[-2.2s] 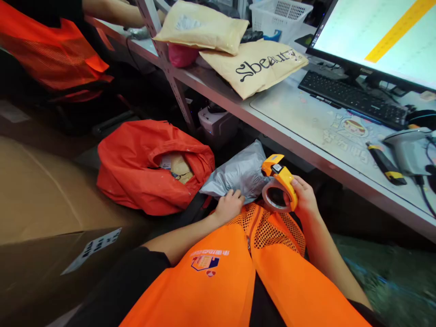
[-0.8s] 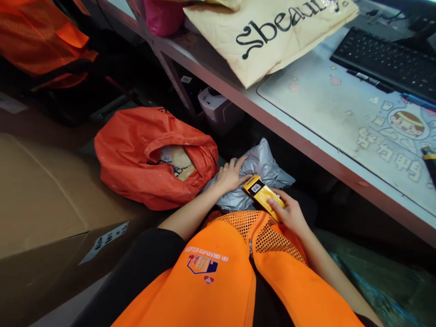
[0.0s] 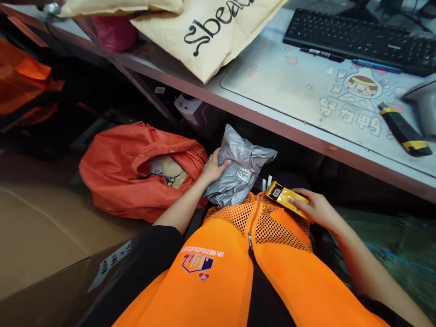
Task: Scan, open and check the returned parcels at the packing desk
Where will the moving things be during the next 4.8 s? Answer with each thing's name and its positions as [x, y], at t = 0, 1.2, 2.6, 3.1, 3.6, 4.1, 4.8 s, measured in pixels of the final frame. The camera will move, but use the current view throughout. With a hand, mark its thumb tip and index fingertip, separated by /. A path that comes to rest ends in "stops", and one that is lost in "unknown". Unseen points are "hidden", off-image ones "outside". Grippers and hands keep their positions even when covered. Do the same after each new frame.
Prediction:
grey plastic mailer parcel: [237, 167] [231, 165] [286, 218] [298, 219] [212, 147] [226, 139] [224, 168]
yellow tape dispenser: [288, 198] [253, 175] hidden hidden [355, 66] [335, 82] [335, 82]
left hand: [229, 160]/[220, 148] [232, 155]/[234, 157] [256, 233]/[259, 218] [252, 236]/[259, 228] [159, 126]/[186, 122] [186, 131]/[205, 127] [212, 155]/[203, 138]
right hand: [290, 198]/[289, 193] [249, 172]/[254, 171] unknown

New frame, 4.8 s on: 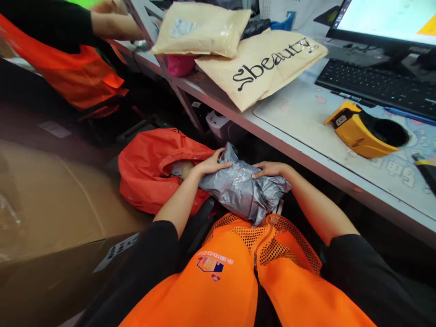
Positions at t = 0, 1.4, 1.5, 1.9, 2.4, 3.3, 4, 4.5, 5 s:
grey plastic mailer parcel: [242, 186] [228, 190] [228, 190] [228, 190] [232, 190] hidden [230, 187] [239, 189] [237, 189]
yellow tape dispenser: [364, 130] [300, 170] [290, 176] [276, 183] [269, 175] [271, 177] [261, 177] [271, 179] [270, 186]
left hand: [234, 172]/[229, 155] [249, 162]/[257, 141] [256, 166]/[268, 147] [222, 155]/[222, 159] [204, 172]/[204, 174] unknown
right hand: [253, 181]/[250, 174] [316, 194]/[312, 178] [304, 201]/[303, 188] [288, 198]/[289, 190] [272, 177]/[280, 179] [272, 181]/[279, 182] [262, 183]/[269, 185] [273, 186]/[283, 188] [268, 188]/[275, 192]

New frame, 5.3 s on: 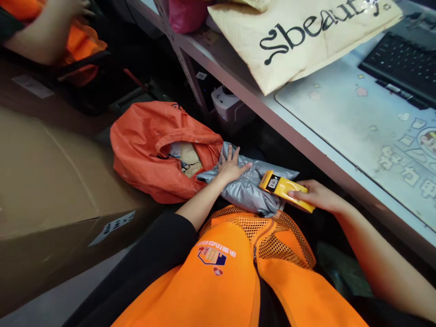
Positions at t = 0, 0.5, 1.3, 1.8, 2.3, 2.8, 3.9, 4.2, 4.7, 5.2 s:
grey plastic mailer parcel: [248, 184] [253, 184] [249, 184] [248, 184] [248, 182] [246, 179] [240, 181] [250, 176] [252, 174] [255, 175]
yellow tape dispenser: [287, 190] [322, 215] hidden hidden [324, 209] hidden [397, 133] stops
left hand: [252, 164]/[239, 147] [249, 163]/[239, 150] [245, 167]/[235, 154] [247, 168]/[238, 155] [241, 164]/[234, 154] [240, 159]/[235, 152] unknown
right hand: [289, 196]/[292, 199] [326, 220]/[325, 222] [268, 180]/[269, 178] [249, 177]/[255, 174] [318, 212]/[329, 223] unknown

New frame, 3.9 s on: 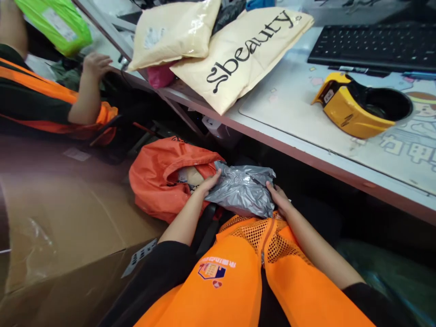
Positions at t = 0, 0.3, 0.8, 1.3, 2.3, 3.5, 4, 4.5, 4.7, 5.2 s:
grey plastic mailer parcel: [242, 189] [247, 183] [247, 180] [251, 180] [245, 179] hidden [243, 178] stops
yellow tape dispenser: [360, 107] [360, 107] [360, 107] [360, 107] [360, 107] outside outside outside outside outside
small white parcel: hidden hidden hidden hidden hidden outside outside outside [286, 22] [282, 22]
right hand: [265, 179]/[263, 182] [271, 173]/[273, 173] [276, 171]/[277, 172] [281, 168]/[279, 174] [243, 186]/[244, 175] outside outside outside unknown

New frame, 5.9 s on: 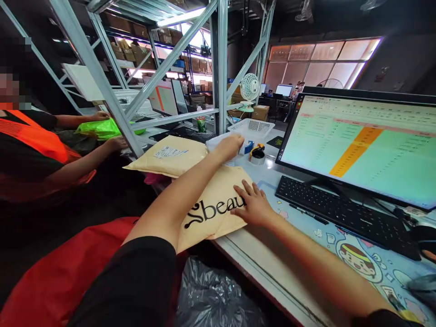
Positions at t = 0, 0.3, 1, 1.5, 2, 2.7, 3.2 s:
grey plastic mailer parcel: [215, 298] [215, 298] [220, 312] [223, 309] [226, 316] outside [257, 321]
small white parcel: [221, 144] [219, 151] [225, 155] stops
left hand: [236, 148]/[241, 149] [231, 162]/[233, 156] outside/[214, 298] outside/[214, 302] outside outside outside/[213, 324]
right hand: [230, 213]/[234, 188] [244, 202]/[247, 184] outside/[224, 303] outside/[246, 326] outside outside outside

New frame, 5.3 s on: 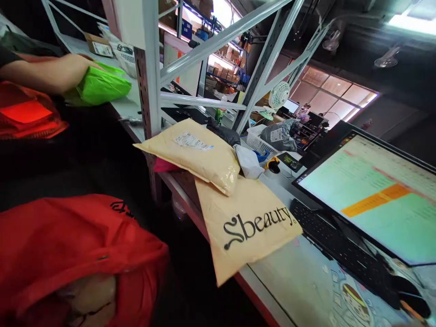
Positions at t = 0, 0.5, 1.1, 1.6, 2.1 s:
small white parcel: [248, 162] [248, 162] [250, 159] [333, 258] [336, 289]

